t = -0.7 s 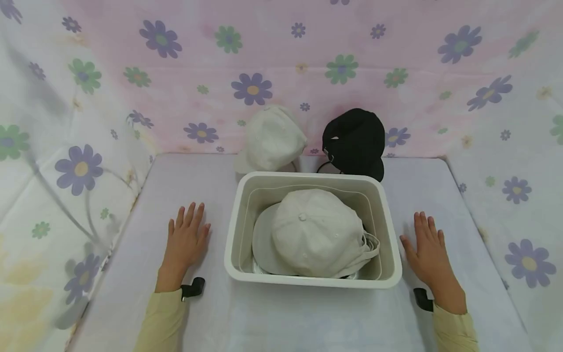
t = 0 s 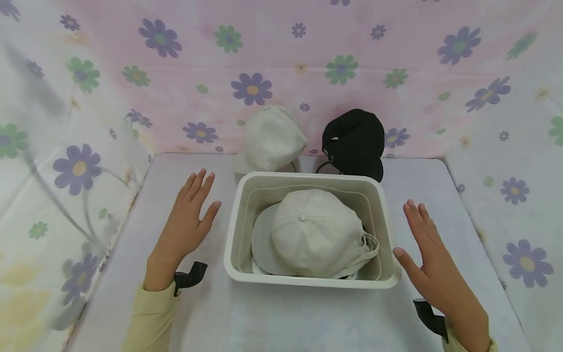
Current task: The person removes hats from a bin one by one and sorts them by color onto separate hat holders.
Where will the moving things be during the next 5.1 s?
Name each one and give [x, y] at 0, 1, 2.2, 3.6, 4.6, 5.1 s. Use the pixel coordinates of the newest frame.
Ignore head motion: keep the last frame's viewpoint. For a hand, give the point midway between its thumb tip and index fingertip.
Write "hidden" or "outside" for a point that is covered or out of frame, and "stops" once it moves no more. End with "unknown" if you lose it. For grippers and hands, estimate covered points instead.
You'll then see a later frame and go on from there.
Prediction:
left hand: [211, 190] [323, 198] [335, 226] [317, 203] [300, 214] [301, 197]
right hand: [391, 228] [354, 250] stops

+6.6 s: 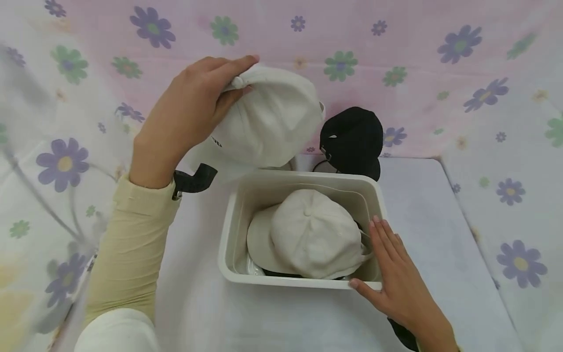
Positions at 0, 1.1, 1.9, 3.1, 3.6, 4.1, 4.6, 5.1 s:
off-white baseball cap: [262, 119] [272, 139] [276, 133] [273, 137] [268, 139] stops
left hand: [247, 79] [276, 108] [279, 105] [266, 108] [241, 114] [210, 130] [212, 150] [215, 159]
right hand: [352, 251] [354, 251] [354, 252] [354, 251] [354, 251] [352, 237] [309, 127] [295, 124]

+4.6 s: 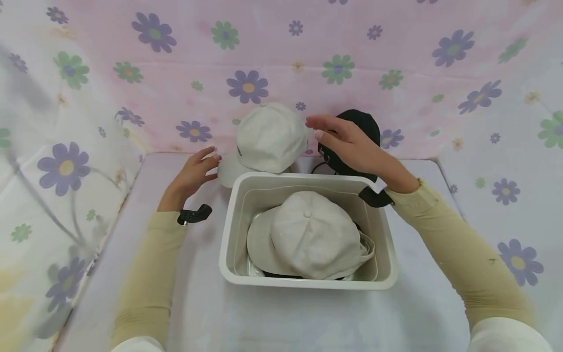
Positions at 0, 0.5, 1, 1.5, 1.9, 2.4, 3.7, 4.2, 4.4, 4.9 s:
off-white baseball cap: [267, 142] [267, 142] [266, 141] [266, 140] [265, 129] [266, 143] stops
left hand: [211, 153] [214, 162] [222, 160] [217, 152] [219, 144] [222, 154] [223, 157] [232, 167] [233, 167] [229, 172]
right hand: [307, 129] [293, 126] [292, 126] [287, 129] [289, 115] [284, 137] [285, 137] [285, 144] [285, 147] [289, 148]

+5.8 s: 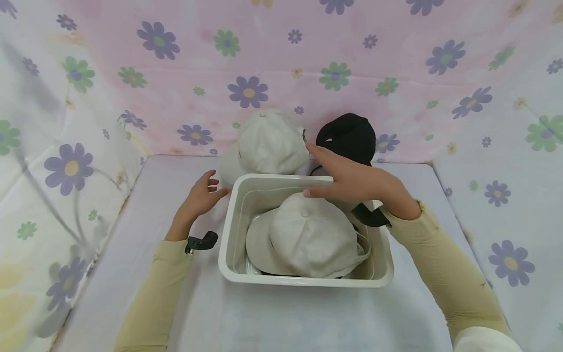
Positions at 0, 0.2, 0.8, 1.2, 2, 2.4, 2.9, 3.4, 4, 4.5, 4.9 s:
left hand: [216, 179] [212, 170] [224, 141] [279, 149] [335, 186] [334, 199] [334, 221] [331, 223] [315, 214] [316, 209] [316, 196]
right hand: [300, 166] [305, 184] [328, 229] [347, 240] [355, 253] stops

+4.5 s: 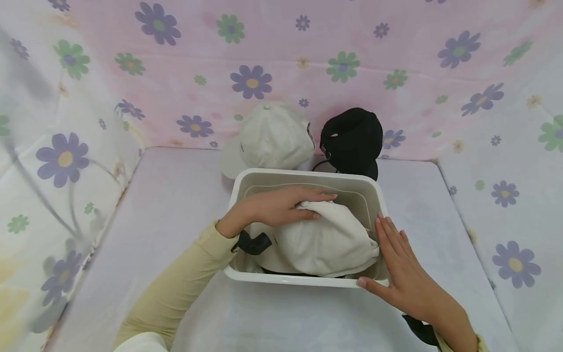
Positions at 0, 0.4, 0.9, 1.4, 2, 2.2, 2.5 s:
cream baseball cap: [318, 239] [322, 230] [314, 241] [314, 240] [314, 235] [314, 230] [313, 211]
left hand: [322, 208] [323, 194] [314, 211] [308, 215] [305, 199] [301, 190] [294, 162]

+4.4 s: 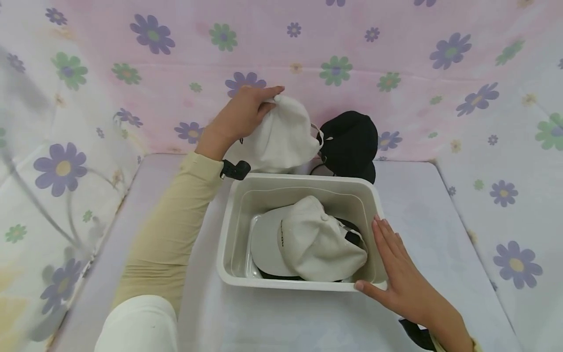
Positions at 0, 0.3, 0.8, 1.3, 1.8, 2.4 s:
cream baseball cap: [277, 136] [276, 143] [274, 146] [273, 144] [266, 141] [266, 141]
left hand: [274, 98] [282, 115] [281, 121] [275, 114] [256, 109] [202, 119]
right hand: [357, 252] [358, 254] [358, 253] [358, 253] [358, 252] [323, 180]

